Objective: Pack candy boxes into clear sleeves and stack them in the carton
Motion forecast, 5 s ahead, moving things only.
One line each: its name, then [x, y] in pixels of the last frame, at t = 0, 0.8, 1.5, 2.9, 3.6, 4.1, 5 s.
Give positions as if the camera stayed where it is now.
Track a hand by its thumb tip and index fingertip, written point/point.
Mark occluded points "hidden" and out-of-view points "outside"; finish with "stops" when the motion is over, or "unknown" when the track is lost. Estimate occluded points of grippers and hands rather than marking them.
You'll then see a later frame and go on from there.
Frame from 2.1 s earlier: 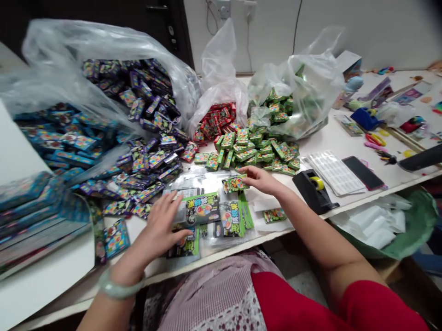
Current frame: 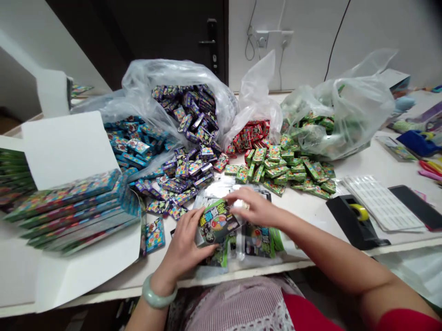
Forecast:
clear sleeve with black and green print: [217, 222] [194, 218] [211, 221] [192, 226] [194, 228] [193, 229] [208, 226]
red candy box: [221, 163] [236, 178] [261, 210] hidden hidden hidden hidden
purple candy box: hidden hidden hidden hidden hidden [200, 163] [252, 214]
left hand: [211, 239]/[203, 207] [197, 234]/[183, 205] [212, 241]/[202, 207] [192, 245]/[177, 215] [193, 247]/[180, 216] [193, 248]/[177, 218] [210, 245]/[199, 213]
right hand: [230, 203]/[224, 194] [242, 167]/[239, 168] [262, 220]/[259, 198] [201, 164]/[206, 163] [198, 170]/[195, 163] [200, 180]/[201, 175] [256, 226]/[253, 196]

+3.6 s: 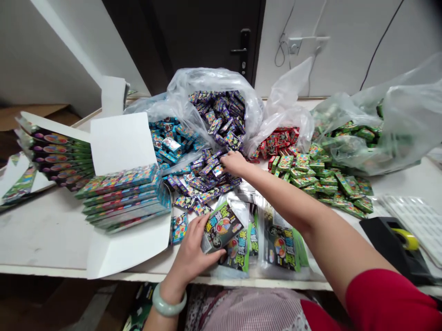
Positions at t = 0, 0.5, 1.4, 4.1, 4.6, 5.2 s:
clear sleeve with black and green print: [221, 227] [220, 228] [234, 228] [186, 223] [187, 232] [215, 223]
purple candy box: hidden [226, 165] [275, 222] hidden [255, 208] hidden
blue candy box: hidden hidden hidden hidden [222, 178] [282, 214]
left hand: [219, 246]/[209, 214] [218, 247]/[207, 215] [235, 247]/[226, 214] [170, 244]/[191, 218] [181, 233]/[189, 214] [219, 240]/[210, 209]
right hand: [224, 171]/[222, 165] [226, 181]/[227, 177] [281, 236]/[278, 204] [173, 156]/[175, 151] [234, 174]/[221, 168] [286, 239]/[279, 211]

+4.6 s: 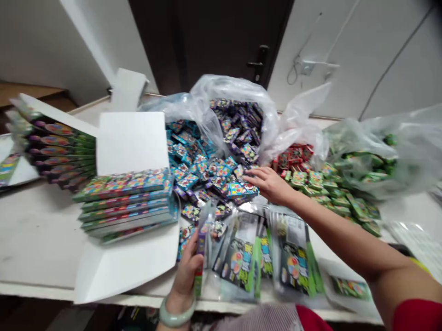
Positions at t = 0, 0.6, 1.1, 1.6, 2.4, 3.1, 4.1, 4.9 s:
clear sleeve with black and green print: [203, 248] [237, 241] [267, 248] [270, 255] [271, 260] [279, 257] [294, 295] [305, 300]
blue candy box: [242, 190] [304, 234] [310, 247] [310, 245] [322, 271] [302, 251] hidden hidden
left hand: [200, 251]/[203, 226] [243, 262]/[231, 224] [258, 272]/[260, 231] [264, 284]/[265, 236] [263, 286]/[263, 240] [271, 281]/[266, 239] [282, 282]/[262, 241] [284, 254]/[282, 243]
right hand: [255, 187]/[242, 179] [310, 264]/[301, 231] [316, 270]/[301, 228] [317, 270]/[297, 230] [329, 300]/[302, 245] [301, 268]/[294, 234] [305, 262]/[307, 239] [309, 256]/[304, 247]

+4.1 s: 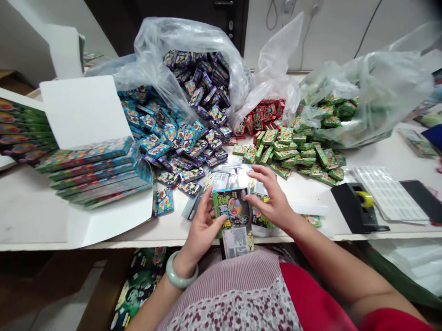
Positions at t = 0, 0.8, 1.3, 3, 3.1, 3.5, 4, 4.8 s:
clear sleeve with black and green print: [233, 221] [241, 222] [241, 223] [241, 214] [242, 214] [246, 217] [241, 223] [240, 223]
left hand: [228, 215]/[213, 187] [228, 193]/[228, 186] [231, 192]/[228, 195] [229, 189]/[225, 185] [230, 189]/[226, 186] [236, 193]/[232, 189] [230, 195]/[231, 195] [240, 202]/[232, 190]
right hand: [247, 197]/[246, 179] [250, 193]/[248, 187] [243, 192]/[247, 195] [299, 185]/[298, 185] [300, 185]/[298, 186] [305, 174]/[307, 178] [236, 190]/[240, 191] [238, 194]/[240, 193]

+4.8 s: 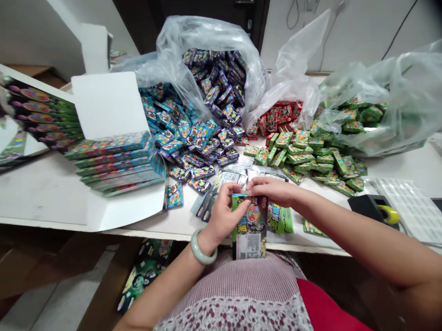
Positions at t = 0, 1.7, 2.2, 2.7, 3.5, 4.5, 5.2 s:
clear sleeve with black and green print: [249, 226] [100, 164] hidden hidden hidden hidden hidden
stack of filled candy sleeves: [116, 164] [107, 182] [102, 199] [107, 196] [113, 199] [124, 200] [122, 200]
left hand: [250, 204]/[243, 192] [54, 170]/[64, 164] [84, 223]/[62, 208] [74, 227]/[51, 215] [98, 197]/[104, 190] [104, 193]/[103, 195] [104, 193]/[102, 194]
right hand: [248, 196]/[251, 195] [122, 161]/[140, 137] [138, 211]/[126, 183] [141, 216]/[126, 210] [111, 177]/[109, 171] [103, 192]/[127, 175] [107, 191]/[125, 171]

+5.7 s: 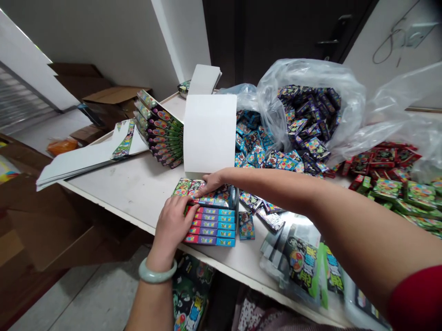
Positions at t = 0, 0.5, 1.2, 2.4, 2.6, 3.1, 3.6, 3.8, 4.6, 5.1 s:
stack of filled candy sleeves: [207, 213] [207, 214] [207, 214] [237, 216] stops
clear sleeve with black and green print: hidden hidden hidden [318, 250] [317, 249] [350, 264] [355, 248] [343, 253] [350, 244] [378, 293]
left hand: [197, 204]/[193, 203] [196, 205]/[194, 204] [191, 204]/[187, 207] [331, 279]/[321, 247] [331, 281]/[319, 245] [334, 244]/[331, 237] [340, 241]/[334, 229] [337, 235]/[329, 228] [351, 257]/[333, 242] [358, 248]/[344, 236]
right hand: [194, 199]/[201, 183] [198, 196]/[201, 191] [198, 206]/[195, 182] [320, 234]/[318, 214] [316, 236]/[320, 213] [376, 247]/[368, 240] [382, 237]/[372, 239] [395, 243]/[382, 214] [364, 270]/[370, 270] [387, 278]/[385, 274]

